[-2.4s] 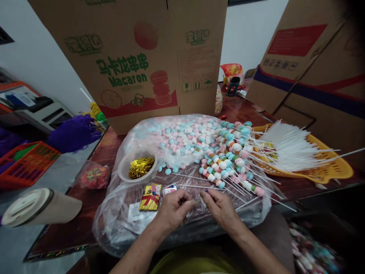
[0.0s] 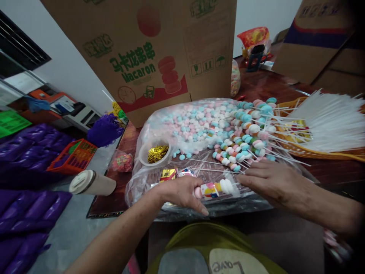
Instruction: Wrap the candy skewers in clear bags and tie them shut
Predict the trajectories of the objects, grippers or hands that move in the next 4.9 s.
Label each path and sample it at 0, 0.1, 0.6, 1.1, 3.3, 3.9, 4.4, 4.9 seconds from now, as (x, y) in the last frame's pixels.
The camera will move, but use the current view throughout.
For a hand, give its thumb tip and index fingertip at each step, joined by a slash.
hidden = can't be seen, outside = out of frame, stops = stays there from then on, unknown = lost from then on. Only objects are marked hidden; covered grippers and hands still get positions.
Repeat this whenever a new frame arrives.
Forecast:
candy skewer with white end pieces: (216, 189) (215, 192) (209, 193) (185, 209) (125, 203) (133, 193) (141, 186) (135, 189)
clear printed candy bag: (210, 190) (214, 192) (213, 191) (188, 206) (125, 203) (133, 193) (141, 186) (135, 189)
gold twist tie: hidden hidden hidden hidden hidden hidden (153, 157) (149, 145)
left hand: (207, 214)/(203, 202) (216, 218)/(211, 207) (225, 204)/(221, 203) (194, 199)/(194, 204) (125, 188)/(131, 189) (130, 180)/(136, 181) (140, 170)/(144, 169) (132, 173)/(137, 174)
right hand: (249, 184)/(238, 183) (247, 187)/(233, 184) (235, 186)/(234, 193) (213, 179)/(218, 184) (150, 151)/(154, 149) (152, 150)/(155, 149) (151, 157)/(156, 159) (151, 146)/(154, 149)

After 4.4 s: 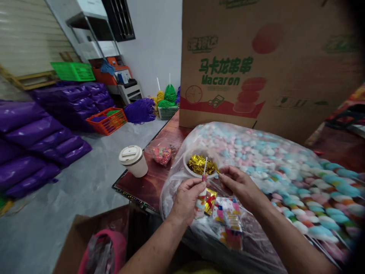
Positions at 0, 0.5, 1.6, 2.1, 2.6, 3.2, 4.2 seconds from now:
candy skewer with white end pieces: (201, 199) (191, 198) (238, 234) (252, 248) (258, 271) (248, 250) (255, 221)
clear printed candy bag: (201, 199) (191, 198) (238, 234) (252, 250) outside (247, 253) (255, 218)
gold twist tie: (216, 172) (206, 154) (245, 218) (253, 219) (263, 247) (255, 227) (254, 241)
left hand: (207, 182)/(206, 182) (195, 180)/(193, 181) (247, 217)/(239, 225) (267, 233)/(255, 236) (272, 262)/(265, 227) (260, 227)/(237, 209) (231, 194)/(237, 198)
right hand: (219, 173)/(216, 175) (208, 156)/(209, 161) (246, 220)/(247, 199) (262, 235)/(250, 222) (266, 257)/(252, 235) (258, 236)/(252, 239) (273, 251)/(268, 259)

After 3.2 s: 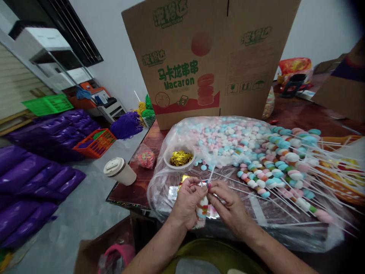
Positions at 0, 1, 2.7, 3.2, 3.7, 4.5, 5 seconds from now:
candy skewer with white end pieces: (202, 207) (203, 185) hidden hidden hidden hidden hidden
clear printed candy bag: (202, 209) (203, 183) hidden hidden hidden hidden hidden
gold twist tie: (207, 190) (203, 199) hidden hidden hidden hidden hidden
clear printed candy bag: hidden hidden (209, 187) (212, 187) (236, 190) (229, 189) (233, 185)
left hand: (207, 188)/(198, 182) (184, 171)/(196, 174) (202, 185)/(202, 174) (212, 178)/(212, 179) (238, 195)/(235, 193) (219, 190)/(222, 191) (224, 184)/(224, 188)
right hand: (209, 195)/(205, 199) (213, 200)/(210, 206) unknown

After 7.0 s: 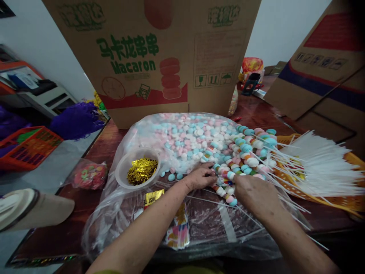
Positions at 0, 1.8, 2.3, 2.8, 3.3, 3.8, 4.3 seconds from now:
clear printed candy bag: (221, 180) (214, 238) (214, 227) (201, 241) (204, 240) (215, 250) (215, 257)
candy skewer with blue end pieces: hidden (251, 239) (265, 227) (263, 248) (248, 248) (240, 249) (230, 261)
left hand: (216, 179)/(216, 181) (201, 237)/(201, 238) (197, 232)/(198, 231) (188, 252)/(191, 251) (188, 251)/(191, 244) (217, 268)/(207, 233) outside/(215, 265)
right hand: (239, 182)/(236, 184) (312, 266)/(280, 249) (318, 269)/(291, 246) outside outside/(284, 263) (300, 271)/(270, 261) (277, 267)/(264, 272)

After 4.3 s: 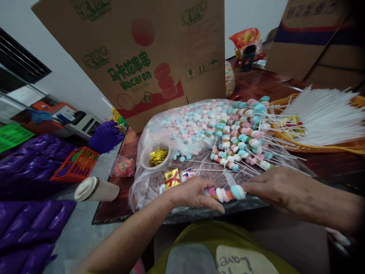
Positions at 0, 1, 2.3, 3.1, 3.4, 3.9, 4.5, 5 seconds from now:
clear printed candy bag: (212, 193) (207, 205) (200, 189) (199, 198) (200, 191) (182, 185) (171, 195) (152, 206)
candy skewer with blue end pieces: (224, 195) (216, 198) (197, 191) (195, 202) (195, 195) (179, 191) (170, 202) (151, 210)
left hand: (226, 215)/(215, 201) (214, 247)/(209, 224) (213, 207)/(210, 191) (207, 191)/(208, 200) (199, 189)/(201, 198) (181, 183)/(185, 191) (180, 189)/(181, 196) (166, 205)/(169, 205)
right hand: (259, 193)/(250, 198) (247, 181)/(234, 187) (222, 183)/(219, 187) (226, 182)/(224, 185) (213, 181)/(208, 178) (205, 165)/(207, 165) (180, 177)/(178, 172) (173, 201)/(177, 211)

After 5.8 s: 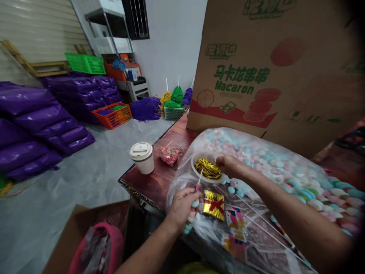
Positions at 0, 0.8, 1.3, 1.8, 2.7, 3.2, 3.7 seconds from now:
clear printed candy bag: (193, 210) (212, 222) (231, 240) outside (253, 216) (263, 254) (259, 219)
candy skewer with blue end pieces: (193, 210) (212, 222) (231, 240) outside (253, 216) (263, 252) (260, 225)
gold twist tie: hidden (240, 189) (236, 212) (258, 258) (261, 241) (263, 233) (262, 242)
left hand: (202, 193)/(201, 197) (225, 200)/(220, 201) (244, 220)/(239, 227) (263, 265)/(255, 244) (248, 215)/(261, 246) (237, 195)/(259, 217) (264, 234)/(273, 261)
right hand: (213, 164)/(215, 165) (242, 192)/(243, 196) (239, 216)/(241, 221) (265, 269)/outside (267, 250)/(260, 255) (279, 251)/(268, 253) (275, 243)/(271, 256)

